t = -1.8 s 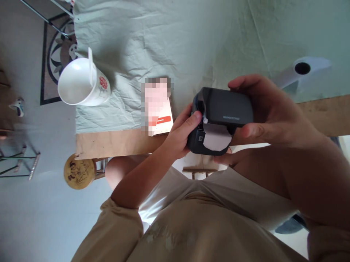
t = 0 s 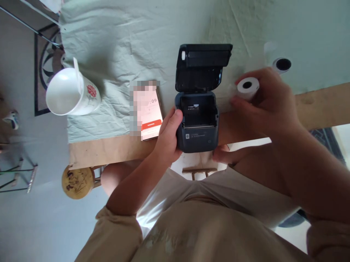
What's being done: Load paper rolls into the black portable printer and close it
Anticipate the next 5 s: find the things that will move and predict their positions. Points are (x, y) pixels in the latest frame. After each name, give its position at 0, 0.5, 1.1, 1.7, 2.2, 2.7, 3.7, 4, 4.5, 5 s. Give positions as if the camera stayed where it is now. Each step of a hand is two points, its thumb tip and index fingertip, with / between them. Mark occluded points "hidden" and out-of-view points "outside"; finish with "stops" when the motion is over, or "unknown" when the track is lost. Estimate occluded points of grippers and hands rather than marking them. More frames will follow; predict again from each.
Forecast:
white paper roll with small core: (246, 90) (234, 96) stops
white paper roll with wide black core: (278, 68) (278, 68) (295, 63) (270, 74) (220, 97) (204, 108) (198, 120) (196, 145) (199, 145) (191, 142)
left hand: (178, 106)/(188, 109) (183, 108)/(190, 108) (186, 109)/(192, 109) (186, 109)/(191, 109) (183, 107)/(191, 108) (186, 108)/(191, 109) (198, 129)/(184, 95) (189, 124)/(191, 104) (187, 118)/(191, 112) (177, 105)/(185, 115)
right hand: (229, 102)/(233, 86) (265, 79)/(280, 49) (298, 61)/(288, 41) unknown

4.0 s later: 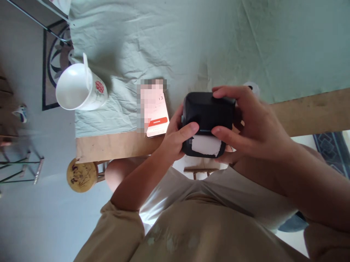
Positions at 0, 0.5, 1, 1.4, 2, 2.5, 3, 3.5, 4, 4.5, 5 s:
white paper roll with small core: (252, 89) (252, 89) (252, 89) (252, 89) (252, 89) (252, 89) (252, 89) (252, 89) (242, 93) (249, 90) (257, 86)
white paper roll with wide black core: (206, 143) (208, 143) (200, 140) (203, 140) (216, 118) (219, 123) (310, 55) (286, 67) stops
left hand: (198, 121)/(199, 102) (195, 116)/(199, 110) (185, 102)/(193, 113) (188, 100)/(199, 107) (204, 118)/(206, 104) (208, 123)/(210, 103) (193, 105)/(199, 109) (193, 105)/(200, 110) (195, 104)/(200, 112) (194, 105)/(199, 111) (195, 105)/(200, 109)
right hand: (214, 129)/(213, 99) (210, 131)/(212, 100) (211, 135)/(211, 101) (214, 135)/(216, 100) (238, 108)/(236, 103) (218, 130)/(222, 121) (304, 60)/(301, 42) (273, 83)/(299, 45) (232, 102)/(229, 79) unknown

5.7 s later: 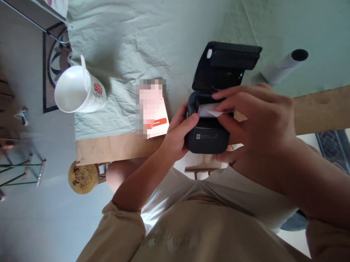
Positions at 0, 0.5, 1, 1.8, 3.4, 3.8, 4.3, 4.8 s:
white paper roll with small core: (211, 111) (211, 117) (210, 142) (210, 137) (280, 71) (240, 88) (242, 92) (242, 92)
white paper roll with wide black core: (284, 66) (284, 66) (284, 66) (284, 66) (284, 66) (284, 66) (286, 62) (333, 50)
left hand: (200, 109)/(200, 106) (208, 128)/(195, 94) (207, 124)/(197, 97) (185, 103)/(197, 114) (192, 101)/(200, 110) (193, 103)/(199, 111) (193, 106)/(196, 110) (197, 108)/(202, 109)
right hand: (223, 115)/(222, 113) (242, 108)/(244, 94) (216, 118)/(216, 88) (213, 126)/(213, 91) (258, 79)/(258, 71) (229, 103)/(237, 76) (270, 77)/(283, 43) (285, 81)/outside

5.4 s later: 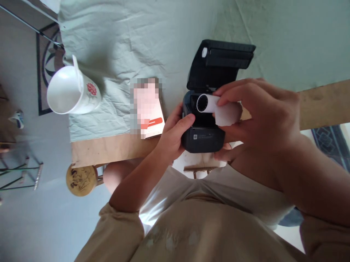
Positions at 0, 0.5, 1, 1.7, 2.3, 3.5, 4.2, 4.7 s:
white paper roll with wide black core: (217, 107) (204, 114) (208, 125) (204, 141) (209, 138) (212, 118) (305, 62) (281, 71)
left hand: (195, 109)/(197, 104) (203, 125)/(187, 92) (203, 135)/(183, 90) (200, 124)/(195, 106) (181, 104)/(192, 108) (197, 114)/(200, 103) (191, 104)/(195, 109) (187, 104)/(195, 110)
right hand: (223, 111)/(219, 106) (206, 140)/(209, 129) (221, 116)/(221, 102) (202, 129)/(200, 96) (208, 127)/(208, 92) (216, 119)/(213, 111) (278, 70)/(279, 60) (276, 77)/(288, 43)

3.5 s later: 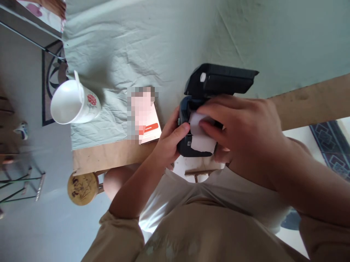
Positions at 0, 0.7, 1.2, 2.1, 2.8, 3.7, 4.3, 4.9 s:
white paper roll with small core: (225, 94) (225, 94) (225, 94) (233, 93) (205, 112) (196, 118) (199, 143) (194, 142)
white paper roll with wide black core: (202, 122) (281, 68) (262, 77) hidden (262, 79) stops
left hand: (188, 119)/(192, 108) (182, 110)/(187, 114) (179, 111)/(188, 115) (180, 110)/(189, 110) (185, 113)/(190, 106) (195, 130)/(184, 106) (190, 124)/(187, 110) (172, 109)/(180, 116)
right hand: (206, 123)/(204, 116) (260, 76)/(261, 67) (259, 82)/(266, 52) (218, 112)/(222, 65) (210, 115)/(208, 113) unknown

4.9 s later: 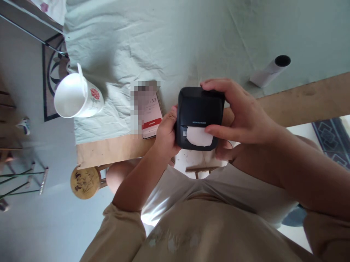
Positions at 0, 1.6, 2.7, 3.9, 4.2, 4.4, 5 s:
white paper roll with small core: (199, 135) (258, 82) (237, 95) stops
white paper roll with wide black core: (271, 71) (271, 71) (297, 57) (203, 109) (208, 112) (206, 129) (205, 137)
left hand: (176, 103)/(184, 110) (188, 103)/(195, 106) (190, 106)/(192, 114) (200, 120)/(193, 106) (204, 127)/(194, 101) (205, 129)/(193, 100) (203, 119)/(197, 109)
right hand: (205, 130)/(203, 91) (238, 97)/(246, 77) (296, 58)/(297, 29) (208, 131)/(213, 123) (247, 89)/(259, 38) (232, 105)/(233, 77) (207, 128)/(209, 91)

